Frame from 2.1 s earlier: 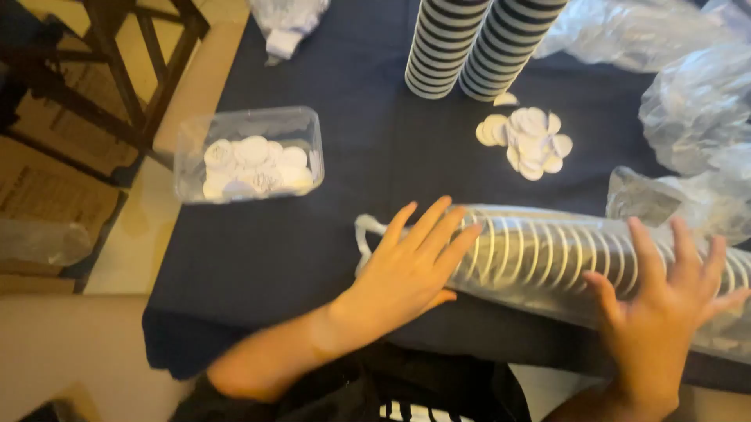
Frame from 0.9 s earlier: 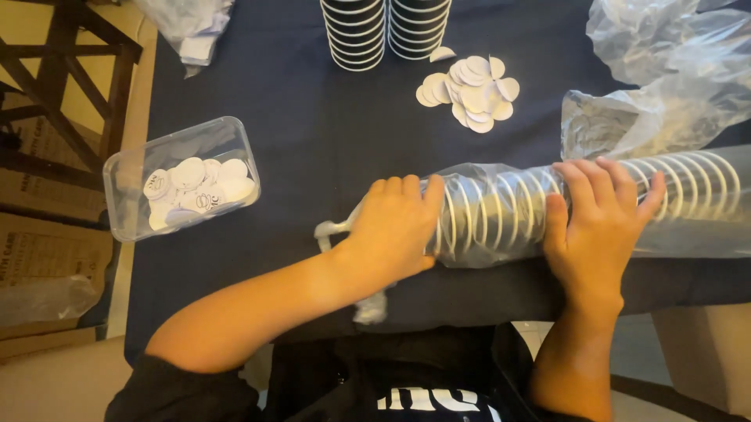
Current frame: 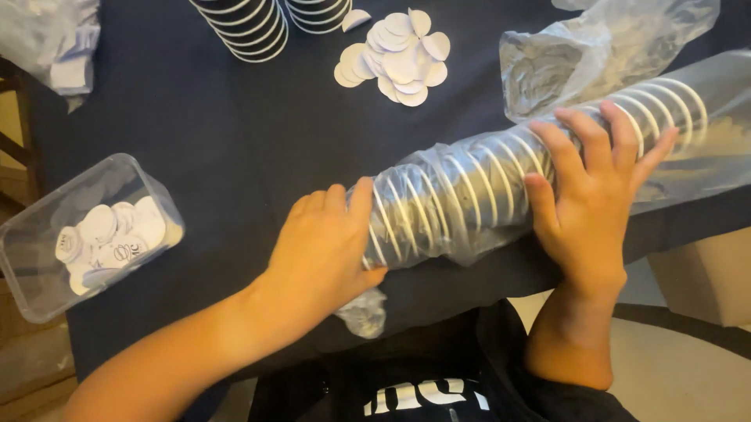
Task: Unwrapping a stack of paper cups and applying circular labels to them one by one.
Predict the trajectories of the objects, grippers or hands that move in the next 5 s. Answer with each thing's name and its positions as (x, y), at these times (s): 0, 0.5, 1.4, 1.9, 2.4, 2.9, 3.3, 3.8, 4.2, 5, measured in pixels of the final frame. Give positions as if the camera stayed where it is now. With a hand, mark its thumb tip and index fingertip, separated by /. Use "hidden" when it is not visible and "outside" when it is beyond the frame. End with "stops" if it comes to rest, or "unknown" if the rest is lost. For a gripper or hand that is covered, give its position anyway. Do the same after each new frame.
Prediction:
clear plastic cup sleeve: (499, 193) (511, 196) (460, 241) (413, 250) (421, 234) (410, 237) (380, 266) (328, 280) (326, 282) (336, 279)
long stack of black paper cups: (522, 173) (524, 179) (464, 232) (443, 229) (462, 214) (475, 217) (424, 244) (376, 249) (368, 257) (394, 246)
left hand: (380, 271)/(366, 191) (407, 257)/(404, 187) (263, 305)/(265, 254) (270, 280)/(260, 280) (264, 323)/(263, 318) (279, 306)/(240, 283) (228, 322)/(233, 312) (165, 362)/(190, 352) (183, 354)/(180, 353) (104, 371)/(140, 372)
right hand: (527, 169)/(534, 130) (535, 164)/(537, 135) (343, 275)/(333, 272) (373, 249)/(368, 257) (389, 212)/(383, 217) (406, 215)/(390, 216) (268, 307)/(266, 313) (285, 280)/(273, 291) (274, 292)/(274, 292) (277, 303)/(283, 309)

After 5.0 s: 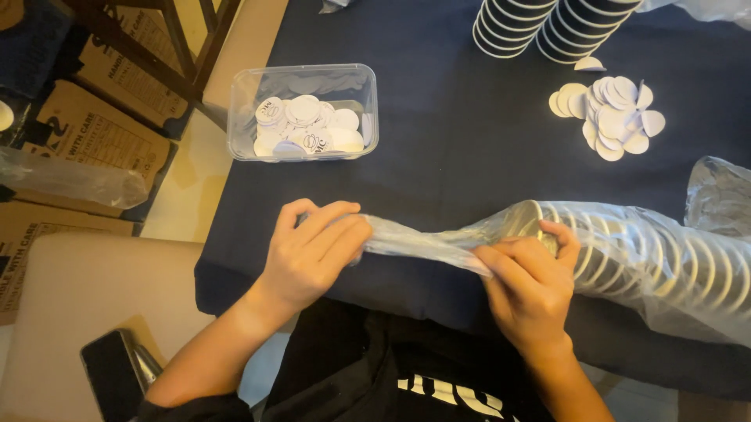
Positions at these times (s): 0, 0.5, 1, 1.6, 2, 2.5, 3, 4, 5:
clear plastic cup sleeve: (598, 258) (603, 258) (583, 239) (592, 243) (591, 241) (557, 254) (569, 262) (428, 259) (427, 261)
long stack of black paper cups: (663, 260) (680, 263) (676, 258) (708, 269) (672, 266) (650, 276) (666, 285) (503, 272) (503, 272)
left hand: (343, 221)/(358, 239) (323, 234)/(331, 230) (505, 295)/(534, 204) (498, 270)/(567, 203) (526, 277)/(571, 223) (477, 295)/(502, 217) (582, 325)/(577, 210) (274, 231)/(272, 241) (320, 242)/(343, 227)
right hand: (481, 250)/(480, 258) (490, 254)/(490, 264) (573, 293)/(630, 222) (607, 290)/(663, 233) (592, 261)/(615, 229) (574, 279)/(591, 236) (547, 304)/(594, 242) (313, 278)/(295, 252) (293, 321)/(288, 312)

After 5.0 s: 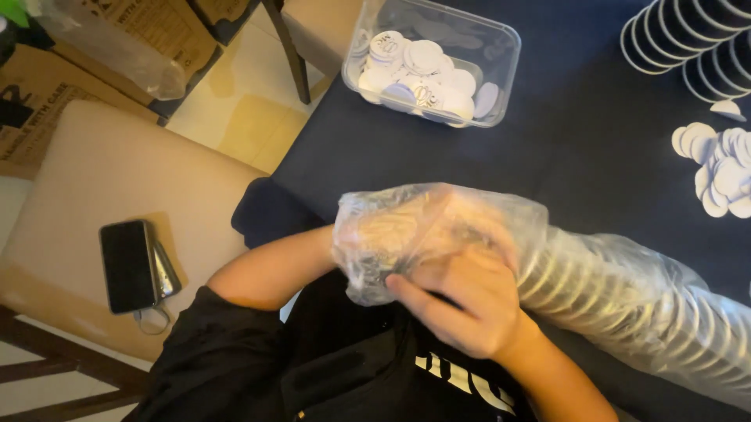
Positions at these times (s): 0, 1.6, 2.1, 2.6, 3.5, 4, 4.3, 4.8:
clear plastic cup sleeve: (563, 275) (660, 286) (618, 277) (600, 282) (621, 276) (687, 290) (654, 303) (644, 297)
long stack of black paper cups: (645, 311) outside outside outside outside outside outside outside
short stack of black paper cups: hidden (527, 222) (426, 221) outside (698, 127) stops
left hand: (424, 212)/(446, 203) (486, 216)/(482, 196) (350, 187)/(367, 180) (422, 80)/(417, 19) (576, 138)/(575, 71) (418, 233)/(405, 213) (374, 187)/(412, 187) (590, 323)/(617, 272)
right hand: (405, 292)/(397, 280) (608, 298)/(661, 259) (630, 327)/(697, 281) (645, 340)/(745, 299) (630, 336)/(727, 291) (638, 325)/(723, 291) (646, 329)/(729, 289) (586, 308)/(636, 264)

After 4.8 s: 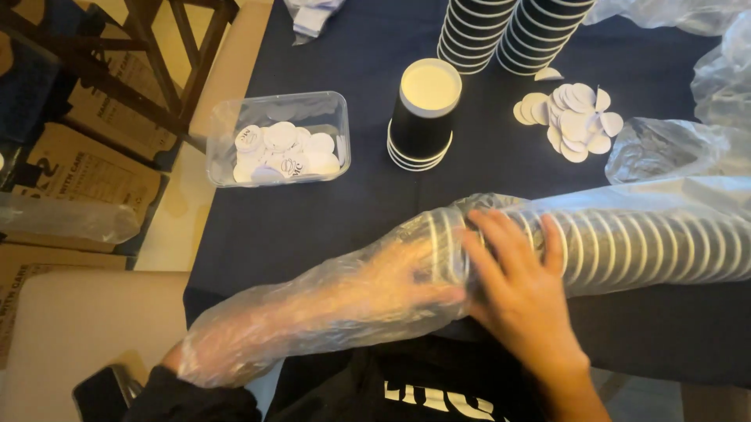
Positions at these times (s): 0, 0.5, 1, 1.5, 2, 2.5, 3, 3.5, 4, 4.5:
clear plastic cup sleeve: (458, 258) (462, 245) (469, 251) (510, 261) (509, 235) (585, 277) (585, 277) (566, 265) (580, 273) (593, 279)
long stack of black paper cups: (610, 249) (615, 253) (650, 269) (687, 285) (738, 310) stops
short stack of black paper cups: (464, 246) (431, 236) (474, 237) (444, 250) (279, 246) (452, 200) (468, 37) (435, 85) stops
left hand: (460, 294)/(471, 241) (440, 250)/(439, 233) (481, 256)/(456, 225) (440, 266)/(435, 233) (260, 269)/(249, 202) (372, 194)/(377, 137) (339, 197)/(309, 148) (330, 270)/(313, 233) (353, 270)/(376, 233) (377, 280)/(367, 244)
right hand: (455, 282)/(465, 231) (480, 261)/(496, 217) (494, 276)/(519, 215) (506, 299)/(535, 215) (497, 261)/(534, 201) (439, 237)/(447, 212) (416, 92)/(510, 4) (404, 289)/(417, 208) (403, 303)/(381, 290) (403, 304)/(384, 289)

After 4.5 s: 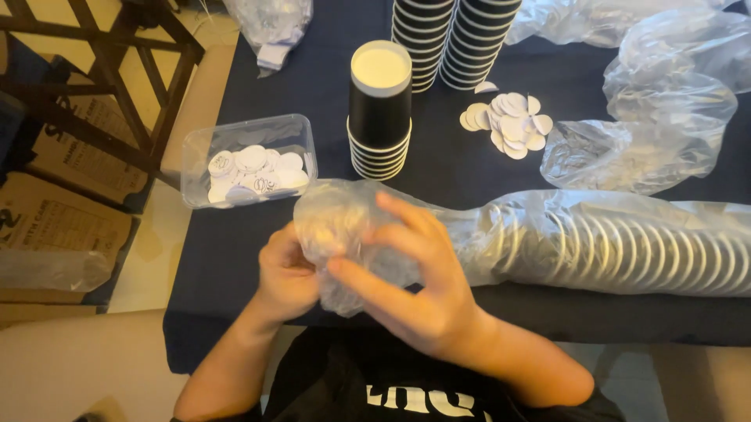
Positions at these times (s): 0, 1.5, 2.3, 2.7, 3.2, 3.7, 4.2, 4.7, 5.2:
clear plastic cup sleeve: (516, 240) (524, 243) (486, 233) (471, 241) (452, 237) (427, 241) (443, 231) (460, 252) (461, 236)
long stack of black paper cups: (651, 252) (663, 247) (558, 239) (534, 242) (514, 239) (469, 236) (483, 225) (469, 237) (451, 219)
left hand: (343, 270)/(332, 239) (517, 262)/(505, 255) (349, 283)/(340, 278) (431, 241)/(413, 218) (444, 194)/(421, 182) (373, 203)/(354, 195) (495, 193)/(475, 196) (358, 223)/(355, 217) (347, 217)/(346, 215)
right hand: (359, 275)/(341, 261) (567, 227)/(568, 208) (555, 290)/(589, 221) (539, 271)/(557, 221) (612, 282)/(637, 232) (615, 275)/(636, 221) (659, 244)/(670, 243) (737, 276)/outside (634, 245)/(631, 223)

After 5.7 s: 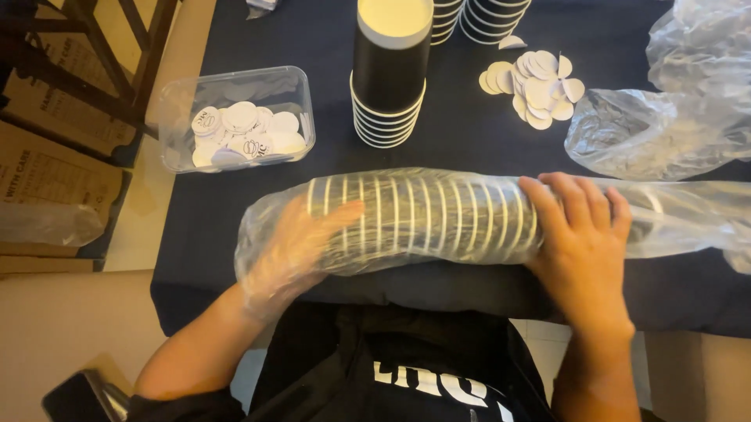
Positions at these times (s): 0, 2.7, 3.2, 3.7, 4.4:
clear plastic cup sleeve: (487, 220) (694, 219) stops
long stack of black paper cups: (475, 217) outside outside outside (379, 27)
short stack of black paper cups: (385, 127) (385, 127) (385, 127) (359, 54) outside
short stack of black paper cups: (391, 56) (391, 56) (380, 61) (354, 5) hidden
left hand: (364, 207)/(367, 199) (431, 63)/outside (419, 23)/outside outside (425, 57)/outside

